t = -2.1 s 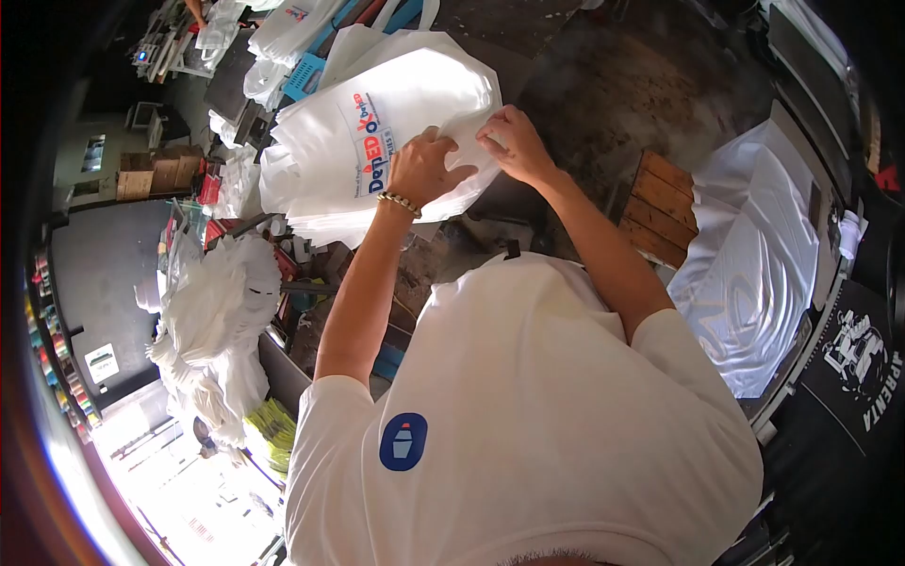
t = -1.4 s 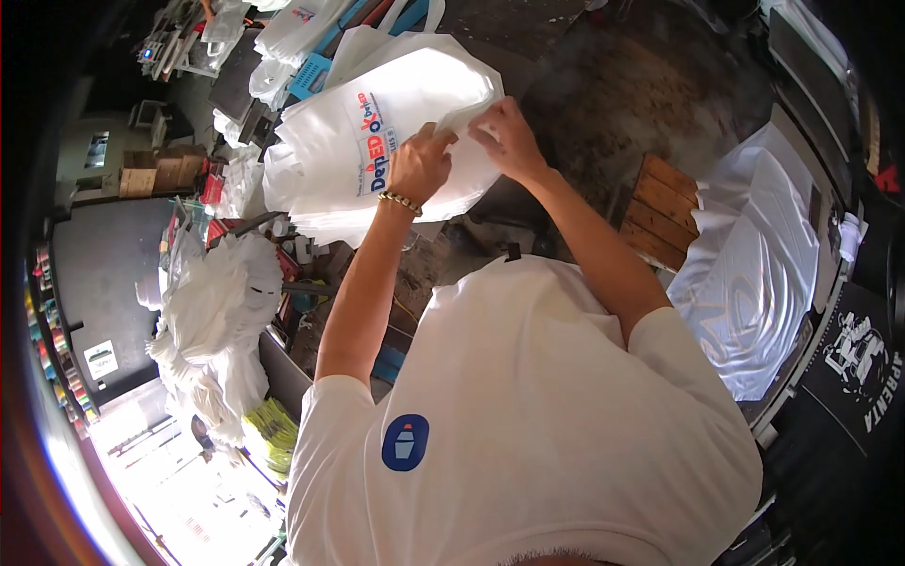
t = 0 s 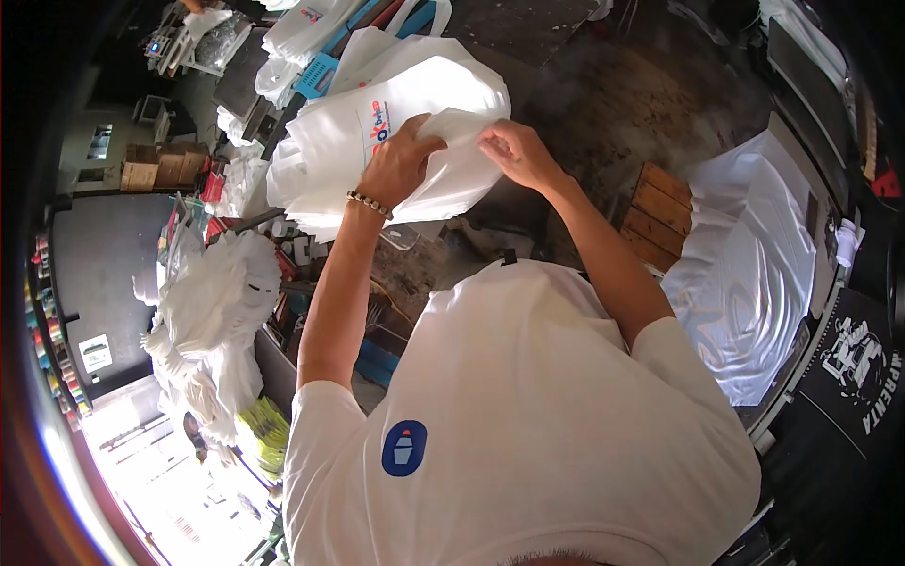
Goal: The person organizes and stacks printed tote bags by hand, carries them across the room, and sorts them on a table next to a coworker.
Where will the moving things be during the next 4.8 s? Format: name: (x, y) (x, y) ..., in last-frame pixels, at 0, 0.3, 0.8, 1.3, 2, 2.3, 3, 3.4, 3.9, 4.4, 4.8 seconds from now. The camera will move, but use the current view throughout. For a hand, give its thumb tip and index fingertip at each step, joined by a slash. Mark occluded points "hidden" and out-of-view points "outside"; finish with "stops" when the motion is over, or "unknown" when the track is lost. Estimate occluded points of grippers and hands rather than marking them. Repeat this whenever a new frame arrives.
left hand: (428, 148)/(442, 139) (438, 150)/(439, 142) (435, 137)/(431, 135) (443, 140)/(436, 132) (449, 144)/(443, 135) (434, 134)/(430, 126) (445, 152)/(446, 132) (429, 139)/(431, 120) (432, 147)/(433, 123) (411, 136)/(424, 108) (367, 161)/(398, 101)
right hand: (482, 144)/(485, 140) (477, 132)/(476, 125) (500, 162)/(498, 159) (477, 135)/(478, 131) (478, 126)/(480, 122) (503, 156)/(495, 148) (469, 137)/(470, 131) (477, 180)/(474, 170) (460, 152)/(460, 147) (457, 130)/(463, 124) (464, 89)/(436, 105)

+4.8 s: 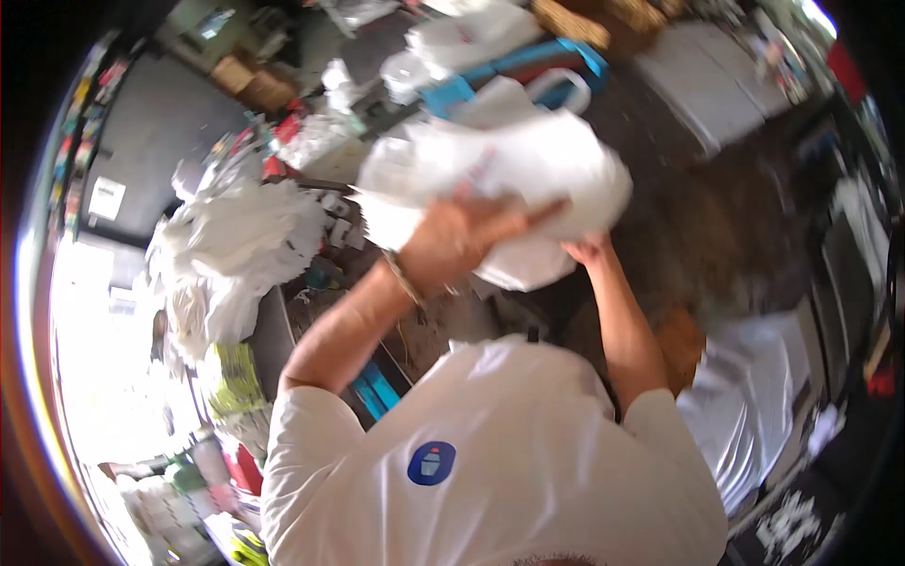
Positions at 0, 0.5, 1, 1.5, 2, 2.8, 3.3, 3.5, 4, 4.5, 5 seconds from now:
thick stack of white printed tote bags: (495, 184) (463, 250) (465, 255) (394, 241) (329, 180) (344, 69) (311, 32) (294, 37) (272, 49) (278, 36) (280, 25)
left hand: (498, 224)/(554, 196) (491, 349)/(503, 327) (436, 283)/(442, 277) (382, 279)/(383, 262) (302, 222)/(298, 199) (326, 92)/(339, 78) (305, 50)/(312, 43) (283, 54)/(288, 50) (261, 64)/(264, 62) (269, 90)/(271, 93) (266, 64)/(266, 65)
right hand: (579, 191)/(548, 189) (513, 218)/(516, 223) (510, 235)/(505, 220) (452, 245)/(455, 213) (411, 198)/(434, 161) (356, 84)/(375, 74) (321, 34)/(333, 27) (307, 34)/(316, 29) (281, 41)/(285, 39) (287, 31)/(291, 27) (286, 20)/(291, 17)

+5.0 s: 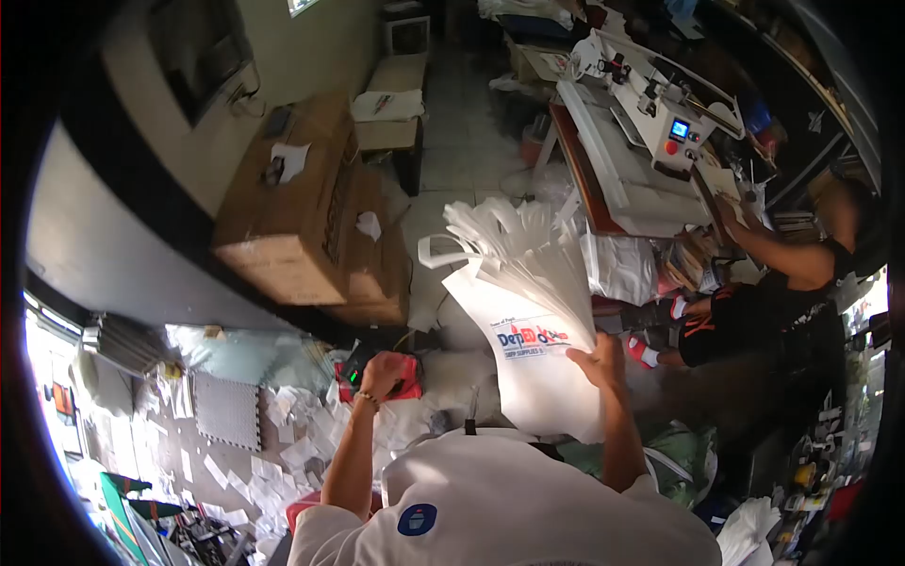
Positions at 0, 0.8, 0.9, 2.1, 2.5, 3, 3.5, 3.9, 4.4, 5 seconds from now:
thick stack of white printed tote bags: (533, 323) (490, 111) (480, 99) (511, 5) (534, 33) (552, 51) (517, 22) stops
thin stack of white printed tote bags: (387, 105) (387, 105) (387, 105) (387, 105) (387, 105) (387, 105) (389, 105) (388, 103) (385, 72) outside
left hand: (404, 363)/(400, 358) (450, 155)/(447, 162) (438, 131)/(437, 137) (489, 4)/(494, 10) (517, 14)/(514, 20) (472, 54)/(469, 59) (390, 116)/(382, 129) (390, 112)/(385, 119) (377, 75)/(374, 76) outside
right hand: (568, 350)/(582, 337) (512, 97)/(516, 95) (495, 84)/(504, 82) outside (549, 27)/(556, 29) (557, 37)/(566, 33) (498, 24)/(500, 24) (399, 97)/(399, 89) (404, 71)/(402, 74) outside

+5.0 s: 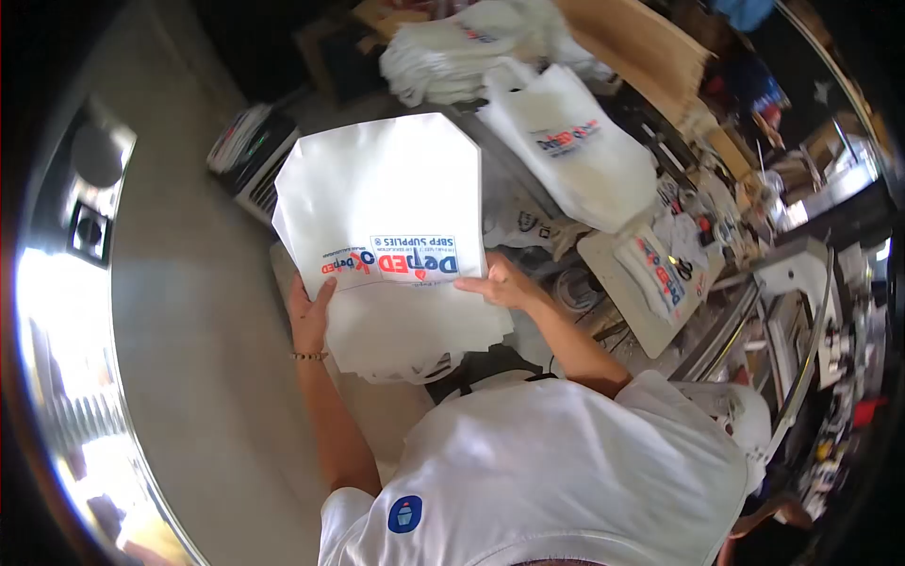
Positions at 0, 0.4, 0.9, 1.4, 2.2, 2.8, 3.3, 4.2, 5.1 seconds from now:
thin stack of white printed tote bags: (392, 252) (483, 167) (465, 224) (471, 260) (440, 226) (397, 99) (369, 171) (404, 136) (371, 167)
white printed tote bag: hidden hidden hidden (454, 93) (500, 120) (491, 98) (491, 98) hidden hidden
white printed tote bag: hidden hidden hidden hidden hidden hidden (483, 179) (505, 111) hidden
left hand: (351, 245)/(341, 234) (400, 148)/(390, 139) (500, 166)/(499, 148) (523, 104)/(530, 99) (542, 111)/(554, 97) (491, 181)/(506, 191) (519, 106)/(520, 109) (513, 162)/(531, 168) (531, 80)/(538, 86)
right hand: (468, 251)/(459, 235) (503, 223)/(506, 213) (530, 315)/(563, 317) (486, 352)/(519, 371) (412, 303)/(437, 335) (380, 236)/(401, 251) (376, 274)/(395, 286) (398, 236)/(407, 242) (359, 278)/(377, 292)

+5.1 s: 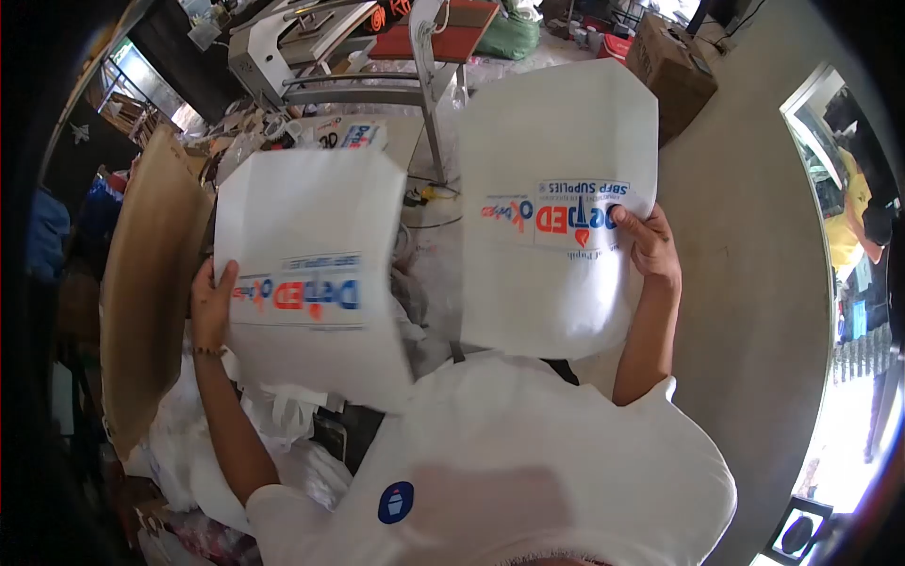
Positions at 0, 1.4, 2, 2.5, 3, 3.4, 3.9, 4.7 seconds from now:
thin stack of white printed tote bags: (559, 215) (289, 236) (293, 306) (301, 282) (338, 199) hidden hidden hidden
white printed tote bag: (308, 280) (257, 420) hidden hidden hidden hidden hidden hidden
left hand: (230, 260)/(233, 254) (223, 276)/(227, 270) (214, 358)/(213, 346) (346, 380)/(316, 333) (402, 224)/(368, 182) (526, 143)/(517, 142) (562, 35)/(562, 33) (556, 6)/(555, 8)
right hand: (618, 206)/(608, 191) (395, 129)/(355, 101) (333, 286)/(332, 263) (333, 295)/(334, 275) (499, 197)/(500, 207) (605, 169)/(606, 176) (596, 86)/(595, 93) (592, 18)/(592, 23)

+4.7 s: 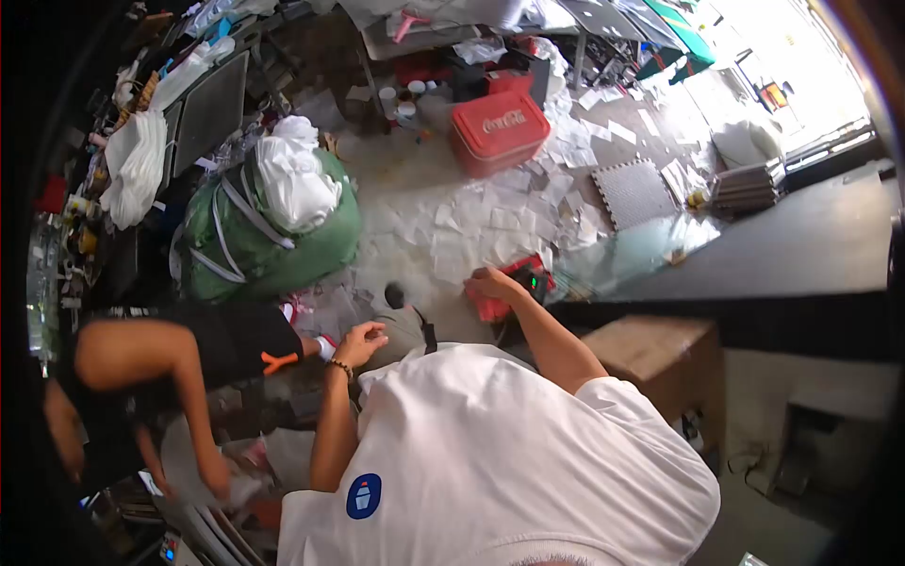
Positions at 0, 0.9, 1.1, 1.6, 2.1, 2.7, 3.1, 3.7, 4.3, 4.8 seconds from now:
white printed tote bag: hidden (246, 4) (246, 4) (246, 4) outside outside outside (383, 71) (444, 286) (482, 549)
left hand: (384, 335)/(381, 322) (302, 78)/(302, 78) (289, 53)/(289, 53) (253, 1)/(252, 1) (254, 4)/(252, 5) outside outside (374, 89)/(392, 115) (415, 301)/(418, 314) (499, 533)/(492, 540)
right hand: (466, 281)/(469, 287) (371, 43)/(381, 47) (359, 40)/(368, 41) (364, 45)/(371, 45) (366, 48)/(372, 46) (363, 46)/(367, 47) (367, 47)/(372, 52) (402, 181)/(407, 180) (435, 337)/(449, 338) (471, 541)/(482, 556)

